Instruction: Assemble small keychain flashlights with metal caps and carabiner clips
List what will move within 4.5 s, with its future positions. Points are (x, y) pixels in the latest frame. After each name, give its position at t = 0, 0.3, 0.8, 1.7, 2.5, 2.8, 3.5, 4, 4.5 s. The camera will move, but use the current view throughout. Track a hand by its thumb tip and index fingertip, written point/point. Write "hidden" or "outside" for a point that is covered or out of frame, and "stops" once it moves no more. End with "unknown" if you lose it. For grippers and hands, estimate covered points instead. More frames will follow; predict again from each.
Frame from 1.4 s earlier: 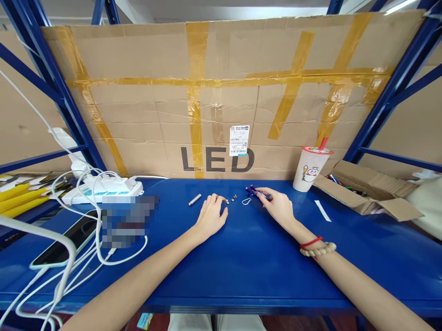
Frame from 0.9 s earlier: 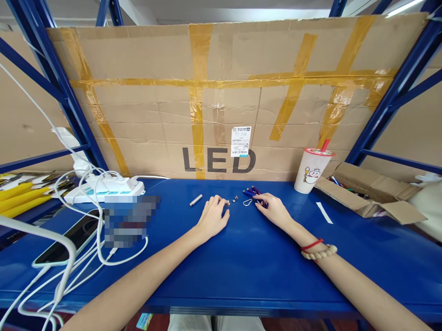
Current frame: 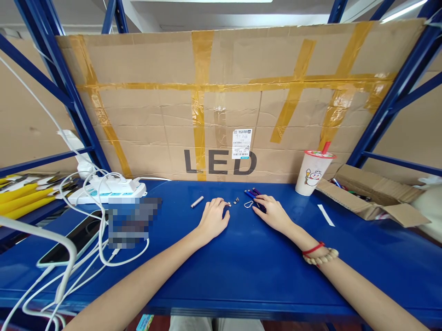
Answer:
silver-pink flashlight body: (198, 201) (198, 201) (200, 201) (205, 201) (228, 207) (232, 217) (232, 205) (237, 209) (238, 212)
left hand: (227, 210)/(229, 206) (222, 207)/(218, 196) (202, 200)/(198, 192) (207, 199)/(207, 200) (232, 208)/(232, 210) (237, 208)/(235, 214) (235, 208)/(232, 215) (239, 214)/(242, 213) (240, 216)/(242, 215)
right hand: (254, 206)/(252, 201) (253, 206)/(251, 200) (253, 207)/(250, 199) (244, 214)/(241, 202) (241, 220)/(238, 206) (241, 220)/(237, 208) (240, 219)/(240, 218) (247, 206)/(244, 205) (244, 213)/(241, 213)

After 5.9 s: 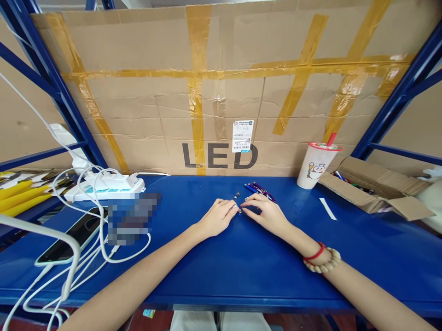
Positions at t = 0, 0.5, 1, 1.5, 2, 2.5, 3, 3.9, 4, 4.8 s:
right hand: (244, 208)/(241, 207) (243, 213)/(241, 213) (244, 212)/(241, 215) (243, 214)/(241, 217) (243, 209)/(244, 218) (244, 211)/(243, 217) stops

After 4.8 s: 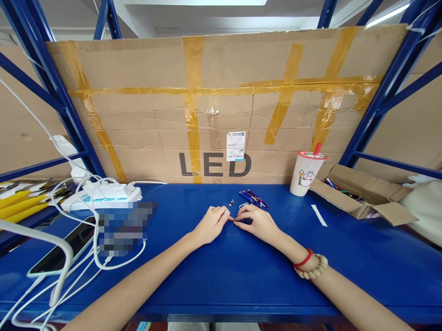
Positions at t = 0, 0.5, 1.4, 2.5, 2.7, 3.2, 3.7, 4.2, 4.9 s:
right hand: (236, 222)/(234, 223) (237, 220)/(235, 222) (236, 221)/(235, 223) (237, 222)/(236, 222) (237, 220)/(236, 223) (239, 215)/(234, 212) (237, 217)/(233, 216) (235, 220)/(231, 217) (229, 225)/(226, 206)

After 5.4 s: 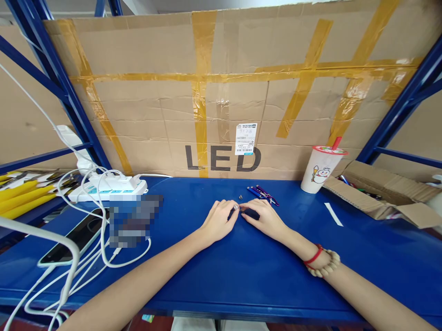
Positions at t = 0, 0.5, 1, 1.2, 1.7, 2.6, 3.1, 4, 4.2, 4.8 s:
small metal piece: (240, 208) (243, 215) (243, 218) (246, 206) (242, 213) hidden hidden hidden hidden hidden
metal end cap: (241, 196) (241, 196) (241, 196) (241, 196) (241, 196) hidden hidden (242, 207) (246, 201) (246, 210)
right hand: (244, 214)/(238, 208) (245, 216)/(240, 207) (244, 218)/(246, 219) (248, 208)/(245, 207) (246, 215)/(242, 213) (245, 211)/(241, 197) (240, 214)/(238, 196) (246, 206)/(243, 208) (251, 201)/(247, 201) (247, 209)/(248, 211)

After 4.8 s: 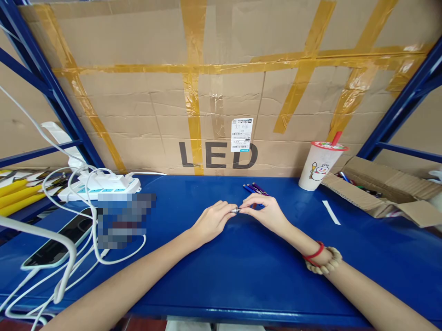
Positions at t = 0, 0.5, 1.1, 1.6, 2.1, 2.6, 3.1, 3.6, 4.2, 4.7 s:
silver carabiner clip: (246, 200) (246, 200) (246, 200) (246, 200) (246, 200) (246, 200) (246, 200) (245, 203) (244, 206) (234, 209)
metal end cap: (238, 210) (238, 215) (238, 209) (239, 211) (240, 215) (239, 219) (237, 216) (234, 206) stops
left hand: (234, 212)/(238, 211) (234, 216)/(240, 214) (233, 211)/(237, 212) (234, 212)/(239, 211) (235, 217)/(237, 218) (234, 219)/(236, 223) (234, 216)/(237, 216) (232, 209)/(235, 207) (230, 205)/(229, 211) (232, 209)/(231, 209)
right hand: (239, 209)/(241, 210) (238, 215)/(241, 218) (241, 211)/(239, 207) (244, 212)/(239, 209) (241, 216)/(241, 215) (238, 220)/(242, 219) (235, 216)/(238, 216) (246, 199)/(243, 201) (247, 207)/(247, 209) (234, 214)/(235, 214)

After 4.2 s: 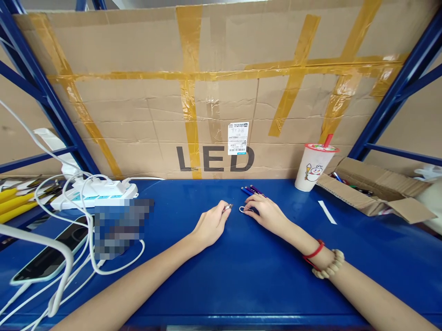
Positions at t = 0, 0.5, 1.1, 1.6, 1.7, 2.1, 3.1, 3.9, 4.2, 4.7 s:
silver carabiner clip: (243, 209) (233, 212) (233, 215) (234, 217) (234, 217) (233, 212) (234, 205) (234, 206) (234, 206) (238, 212)
right hand: (245, 210)/(246, 212) (233, 217)/(234, 218) (233, 221)/(231, 217) (233, 223)/(234, 224) (233, 221)/(234, 224) (236, 215)/(235, 219) (238, 207)/(231, 207) (238, 208)/(230, 208) (236, 209)/(230, 209) (234, 212)/(229, 208)

